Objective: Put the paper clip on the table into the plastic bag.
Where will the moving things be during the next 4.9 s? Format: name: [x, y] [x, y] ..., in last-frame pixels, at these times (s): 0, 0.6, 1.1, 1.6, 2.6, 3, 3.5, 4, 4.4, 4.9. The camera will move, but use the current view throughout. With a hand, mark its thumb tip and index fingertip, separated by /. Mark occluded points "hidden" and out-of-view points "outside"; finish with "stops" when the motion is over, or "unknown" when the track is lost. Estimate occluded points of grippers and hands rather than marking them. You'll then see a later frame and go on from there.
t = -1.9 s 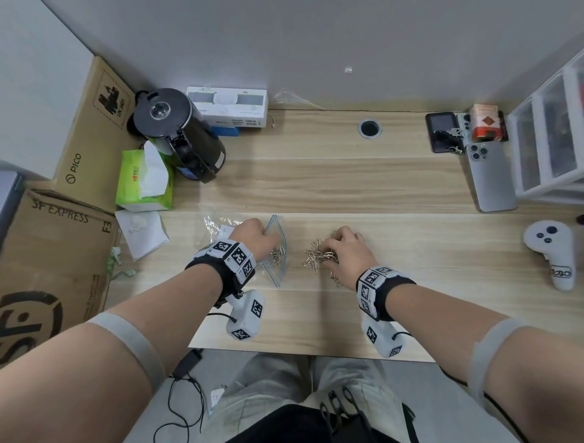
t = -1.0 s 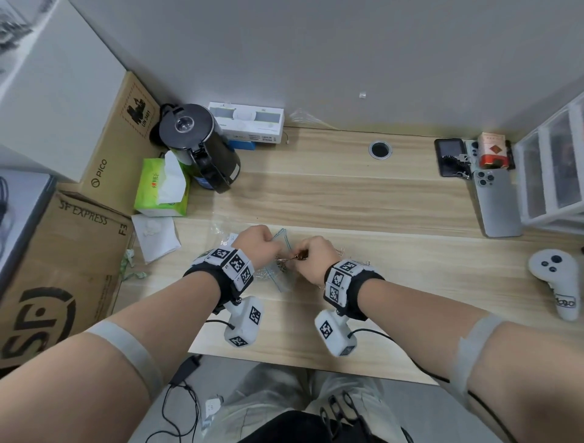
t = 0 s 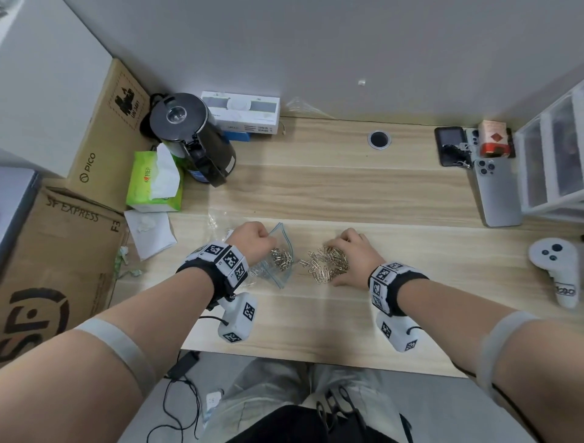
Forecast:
bunch of metal paper clips: [325, 264] [319, 264] [320, 261] [325, 260] [332, 261] [327, 262] [327, 261] [324, 259] [316, 260] [310, 262]
right hand: [329, 285]/[324, 244] [312, 281]/[313, 247] [330, 266]/[322, 262] [328, 253]/[323, 253] [343, 296]/[336, 245] [335, 271]/[331, 240] [346, 279]/[337, 250] [327, 277]/[324, 232] [310, 281]/[305, 243] [312, 267]/[307, 263]

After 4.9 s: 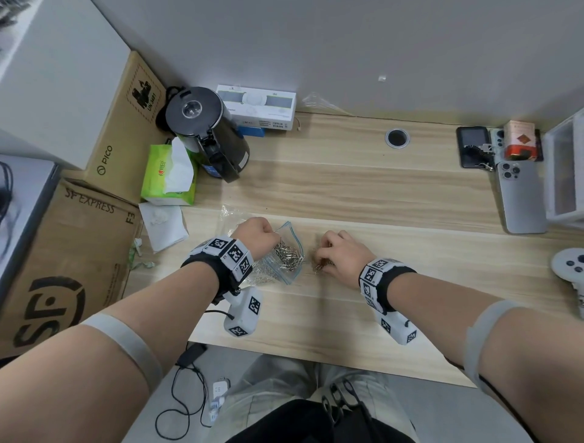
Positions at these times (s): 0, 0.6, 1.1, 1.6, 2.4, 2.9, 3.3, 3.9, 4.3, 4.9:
bunch of metal paper clips: [320, 262] [321, 259] [332, 258] [334, 253] [336, 258] [332, 255] [331, 254] [326, 256] [326, 255] [283, 251]
right hand: [322, 267]/[317, 263] [314, 267]/[311, 249] [337, 259]/[330, 260] [334, 256]/[328, 254] [353, 276]/[349, 233] [332, 269]/[330, 240] [326, 268]/[325, 245] [332, 259]/[331, 260] [336, 260]/[332, 259] [284, 251]/[283, 246]

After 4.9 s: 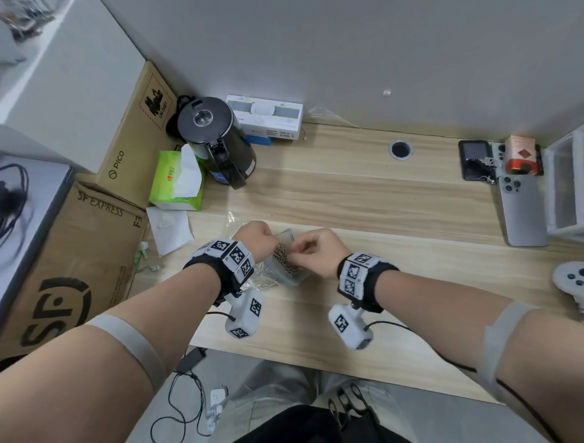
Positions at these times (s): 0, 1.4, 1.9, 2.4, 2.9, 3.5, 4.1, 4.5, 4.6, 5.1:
bunch of metal paper clips: [288, 258] [327, 264] [327, 263] [286, 258] [326, 258] [322, 263] [326, 265] [327, 266] [327, 266] [324, 249]
right hand: [289, 257]/[288, 252] [342, 270]/[340, 273] [340, 271]/[337, 275] [297, 244]/[296, 250] [320, 279]/[322, 245] [313, 273]/[310, 252] [329, 266]/[323, 265] [330, 267]/[325, 265] [330, 267]/[326, 265] [323, 252]/[323, 248]

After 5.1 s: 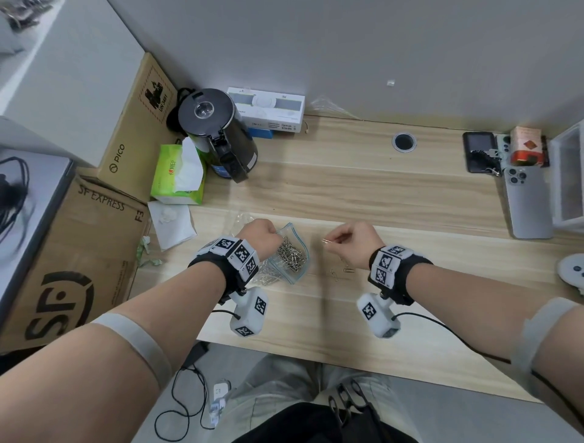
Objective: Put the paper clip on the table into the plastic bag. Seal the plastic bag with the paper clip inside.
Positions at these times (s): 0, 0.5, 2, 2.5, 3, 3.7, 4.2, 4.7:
clear zip plastic bag: [281, 256] [277, 255] [280, 255] [280, 255] [282, 256] [282, 254] [291, 251] [335, 234]
bunch of metal paper clips: [327, 242] [290, 255] [290, 255] [290, 255] [290, 255] [294, 252] [312, 257] [334, 263]
left hand: [274, 237]/[272, 240] [271, 235]/[268, 240] [274, 236]/[271, 240] [272, 239]/[272, 242] [274, 238]/[273, 241] [285, 228]/[272, 236] [301, 219]/[290, 236] [338, 176]/[333, 174]
right hand: [326, 245]/[326, 242] [337, 239]/[335, 237] [335, 271]/[337, 270] [339, 272]/[333, 277] [328, 257]/[323, 253] [280, 269]/[305, 249] [299, 265]/[297, 255] [357, 225]/[352, 215]

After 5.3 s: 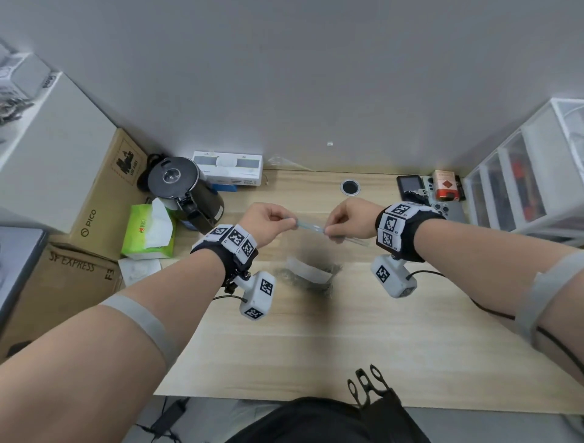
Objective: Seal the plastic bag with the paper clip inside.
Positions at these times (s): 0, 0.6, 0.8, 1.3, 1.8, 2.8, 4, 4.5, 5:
clear zip plastic bag: [312, 258] [304, 253] [303, 253] [302, 255] [304, 251] [299, 249] stops
bunch of metal paper clips: [310, 282] [306, 270] [305, 270] [306, 270] [306, 271] [299, 273] stops
left hand: [293, 222]/[294, 222] [292, 229]/[285, 225] [290, 228]/[287, 227] [290, 230]/[289, 235] [289, 222]/[286, 226] [280, 227]/[279, 226] [291, 233]/[290, 234] [289, 233]/[289, 231] [292, 228]/[289, 231]
right hand: [326, 233]/[328, 238] [306, 231]/[309, 231] [301, 231]/[304, 231] [294, 231]/[298, 231] [306, 227]/[310, 228] [325, 235]/[327, 226] [303, 233]/[305, 232] [299, 233]/[301, 232] [304, 231]/[308, 231]

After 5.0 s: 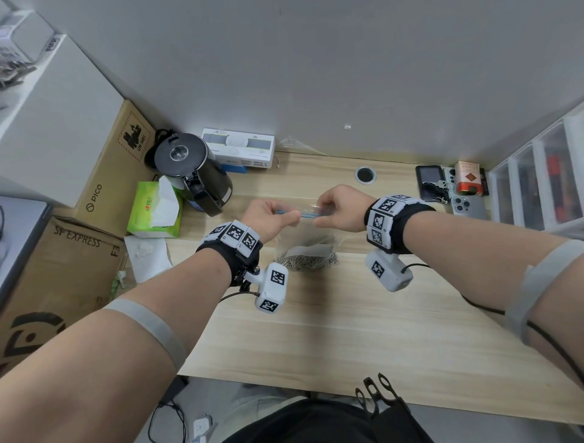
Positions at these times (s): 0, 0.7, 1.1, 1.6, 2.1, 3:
clear zip plastic bag: [308, 241] [310, 237] [318, 226] [319, 218] [331, 213] [340, 238]
bunch of metal paper clips: [308, 261] [308, 262] [322, 250] [323, 246] [330, 217] [340, 253]
left hand: [302, 215]/[299, 218] [296, 213]/[293, 212] [298, 239]/[297, 235] [296, 220]/[295, 232] [299, 211]/[302, 215] [308, 207]/[314, 219]
right hand: [314, 219]/[319, 220] [341, 222]/[344, 222] [341, 218]/[341, 203] [341, 222]/[346, 226] [354, 207]/[355, 213] [370, 208]/[369, 226]

